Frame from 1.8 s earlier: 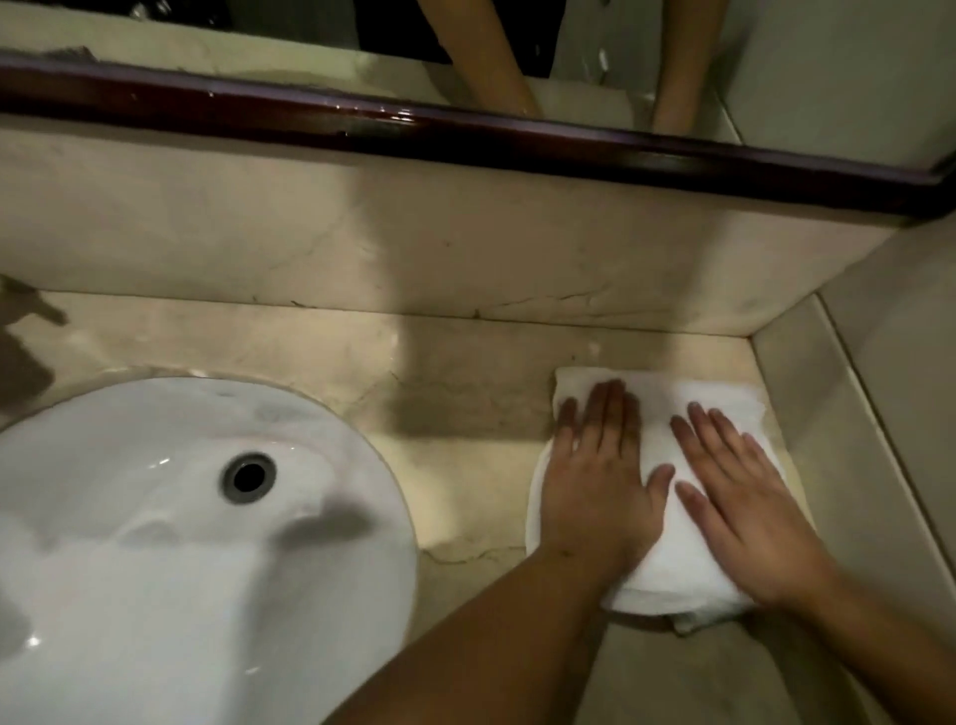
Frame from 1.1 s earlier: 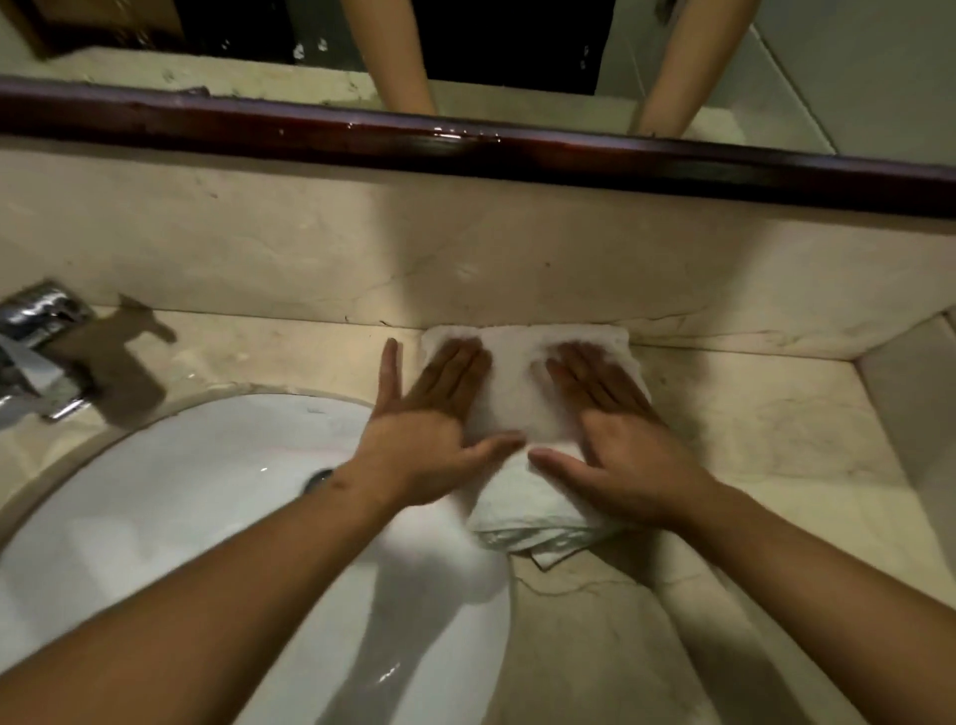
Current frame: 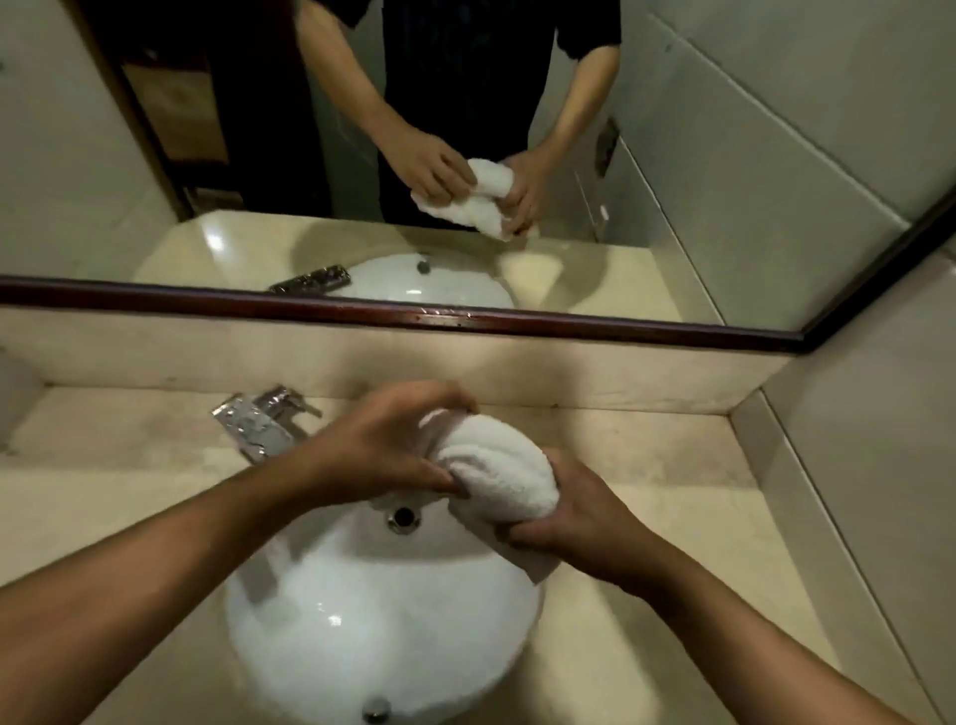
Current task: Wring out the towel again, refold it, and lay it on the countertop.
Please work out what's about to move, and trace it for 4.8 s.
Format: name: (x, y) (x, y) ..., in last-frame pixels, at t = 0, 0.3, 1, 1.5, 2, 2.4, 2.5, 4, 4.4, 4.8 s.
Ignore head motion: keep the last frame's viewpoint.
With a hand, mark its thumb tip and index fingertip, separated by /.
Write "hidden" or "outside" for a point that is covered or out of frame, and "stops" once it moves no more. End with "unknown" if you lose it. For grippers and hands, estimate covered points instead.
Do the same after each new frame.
white towel: (493, 478) (332, 428) (170, 484) (278, 516) (261, 526) (270, 520) (300, 505) (270, 491) (336, 502) (321, 499)
left hand: (467, 495)/(480, 417) (140, 298)/(271, 232) (144, 345)/(229, 334) (327, 435)/(329, 406) unknown
right hand: (506, 539)/(502, 469) (357, 541)/(335, 444) outside/(208, 463) (171, 644)/(241, 528) outside/(565, 656) (278, 633)/(296, 503) (263, 600)/(291, 511) (237, 624)/(244, 457) (299, 593)/(343, 509) (281, 633)/(324, 494)

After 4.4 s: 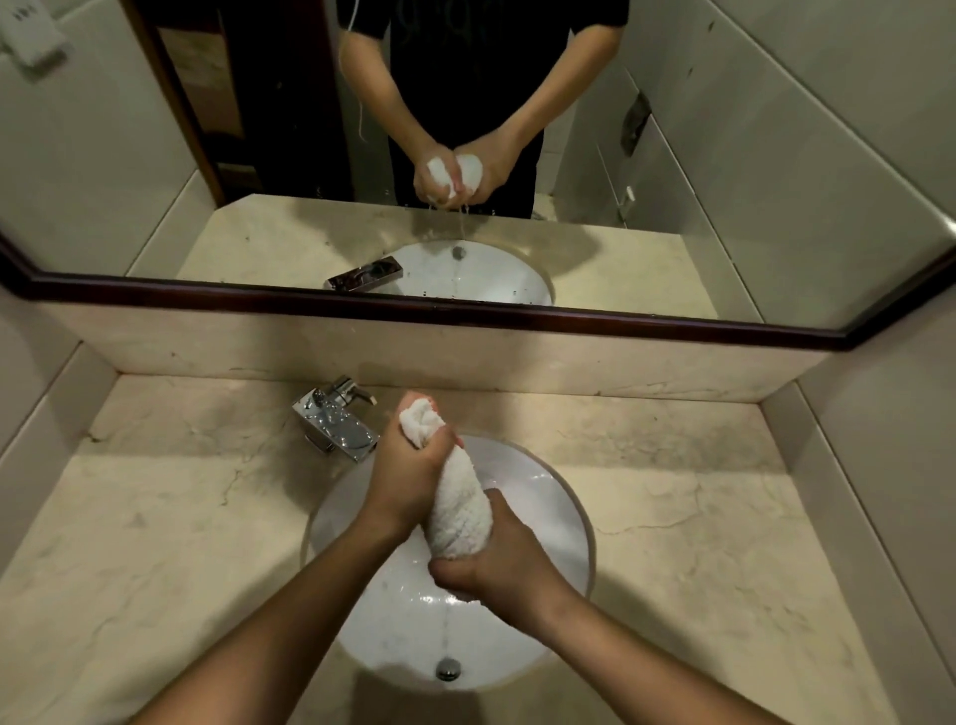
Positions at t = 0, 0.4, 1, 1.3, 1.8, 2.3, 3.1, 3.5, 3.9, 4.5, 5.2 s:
white towel: (456, 501) (459, 502) (468, 542) (467, 539) (477, 556) (635, 499) outside outside outside outside (748, 581)
right hand: (433, 579)/(455, 505) (445, 613)/(460, 497) (443, 639)/(464, 540) (453, 606)/(482, 556) (464, 620)/(494, 575) (636, 572)/(655, 532) outside outside outside outside (810, 526)/(835, 510)

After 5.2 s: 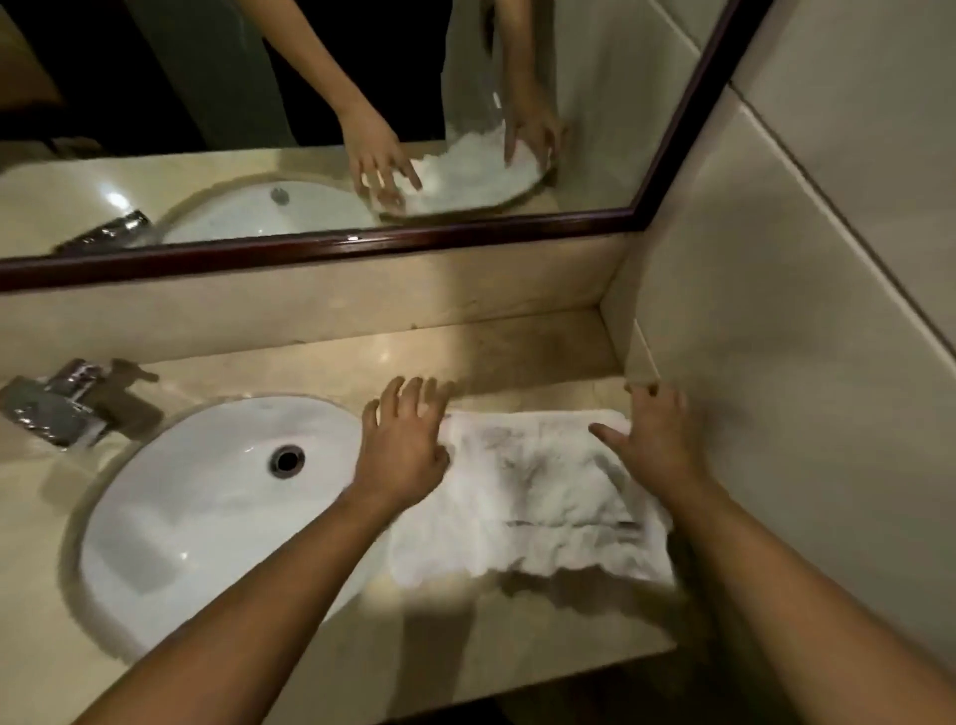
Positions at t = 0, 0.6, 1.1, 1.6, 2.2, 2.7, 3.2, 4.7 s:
white towel: (526, 496) (522, 496) (532, 495) (519, 475) (498, 356) (451, 360) (254, 378) (266, 373)
left hand: (436, 455)/(442, 399) (460, 455)/(446, 434) (470, 492)/(464, 483) (496, 473)/(470, 424) (483, 367)/(457, 326) (420, 378)/(405, 348) (199, 389)/(196, 365) (215, 375)/(157, 361)
right hand: (588, 429)/(623, 407) (600, 443)/(598, 436) (617, 498)/(615, 486) (567, 445)/(608, 429) (539, 333)/(586, 317) (485, 349)/(538, 334) (285, 361)/(347, 348) (308, 367)/(362, 341)

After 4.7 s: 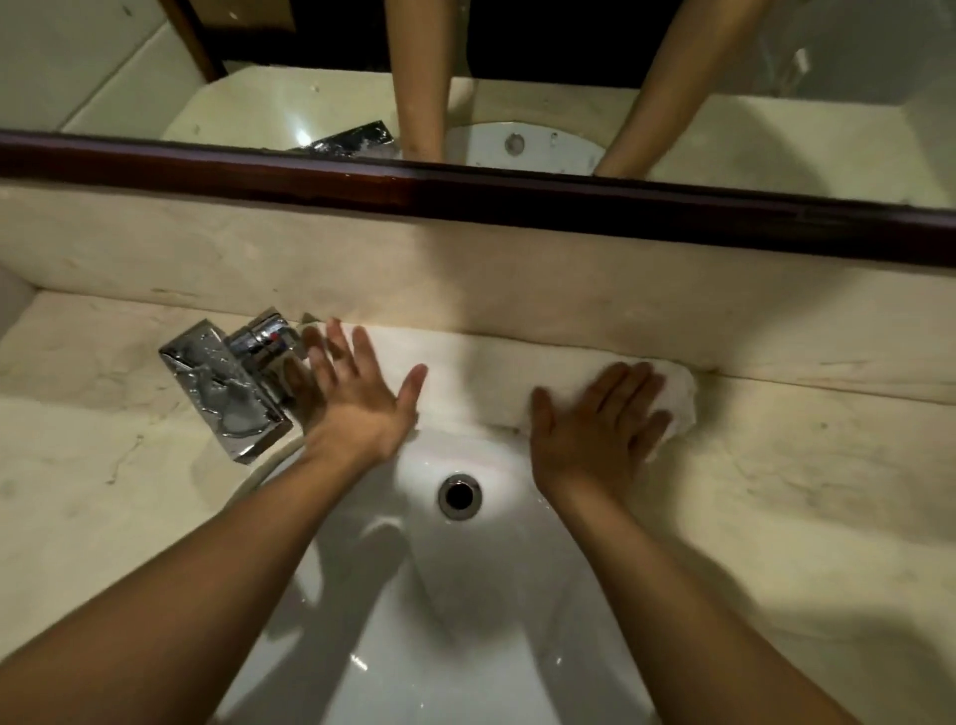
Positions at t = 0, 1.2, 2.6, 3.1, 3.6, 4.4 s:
white towel: (485, 383) (911, 720) outside outside outside outside
left hand: (421, 367)/(353, 327) outside/(740, 606) outside outside outside/(26, 680) outside/(142, 722)
right hand: (546, 390)/(632, 370) outside outside outside outside outside

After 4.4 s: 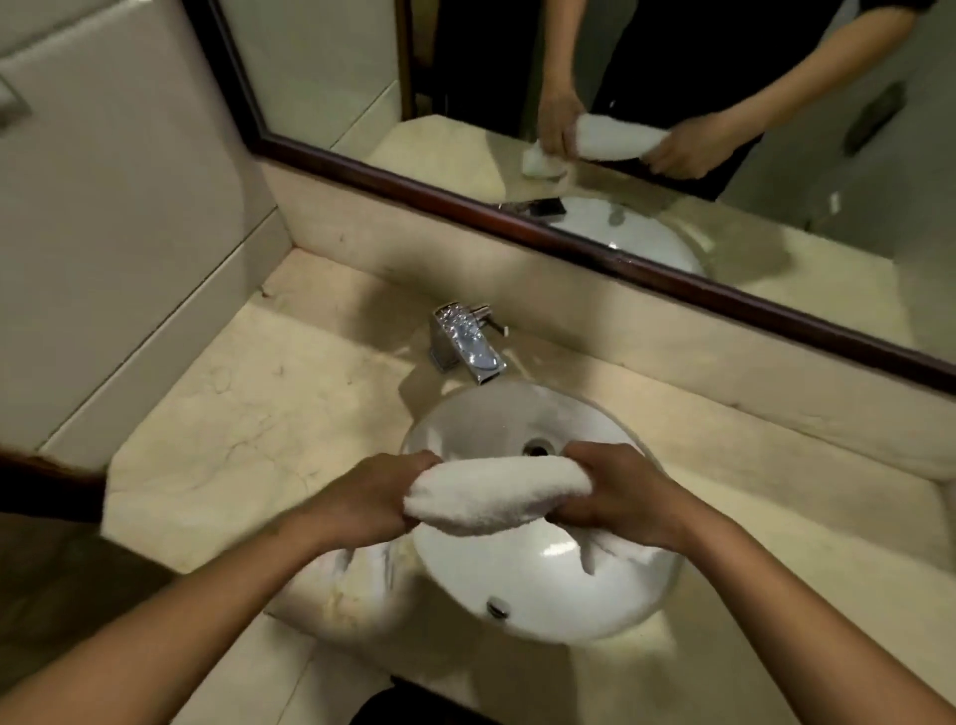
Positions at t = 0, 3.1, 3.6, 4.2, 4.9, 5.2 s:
white towel: (493, 493) hidden (606, 430) (694, 457) (578, 453) (570, 464)

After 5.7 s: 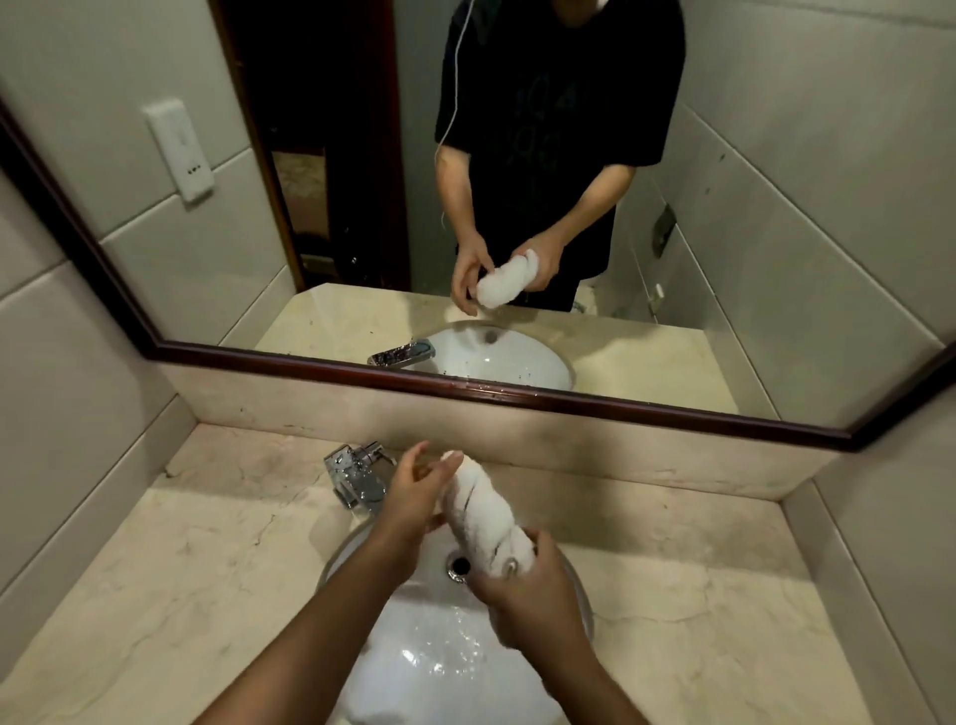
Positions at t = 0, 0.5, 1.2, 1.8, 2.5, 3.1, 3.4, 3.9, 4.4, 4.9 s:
white towel: (487, 520) (505, 520) (513, 529) (521, 554) (515, 534) (526, 531) (561, 526) (628, 546) (493, 538) (387, 529)
left hand: (462, 457)/(438, 443) (472, 450)/(466, 430) (460, 518)/(470, 473) (486, 459)/(518, 433) (489, 464)/(469, 403) (480, 430)/(462, 403) (490, 482)/(493, 378) (495, 483)/(477, 432) (566, 410)/(597, 327) (286, 302)/(288, 175)
right hand: (468, 581)/(507, 542) (538, 545)/(530, 526) (592, 440)/(571, 471) (571, 444)/(572, 447) (627, 330)/(601, 365) (726, 362)/(695, 397) (798, 300)/(764, 335) outside (556, 472)/(541, 408) (462, 514)/(449, 523)

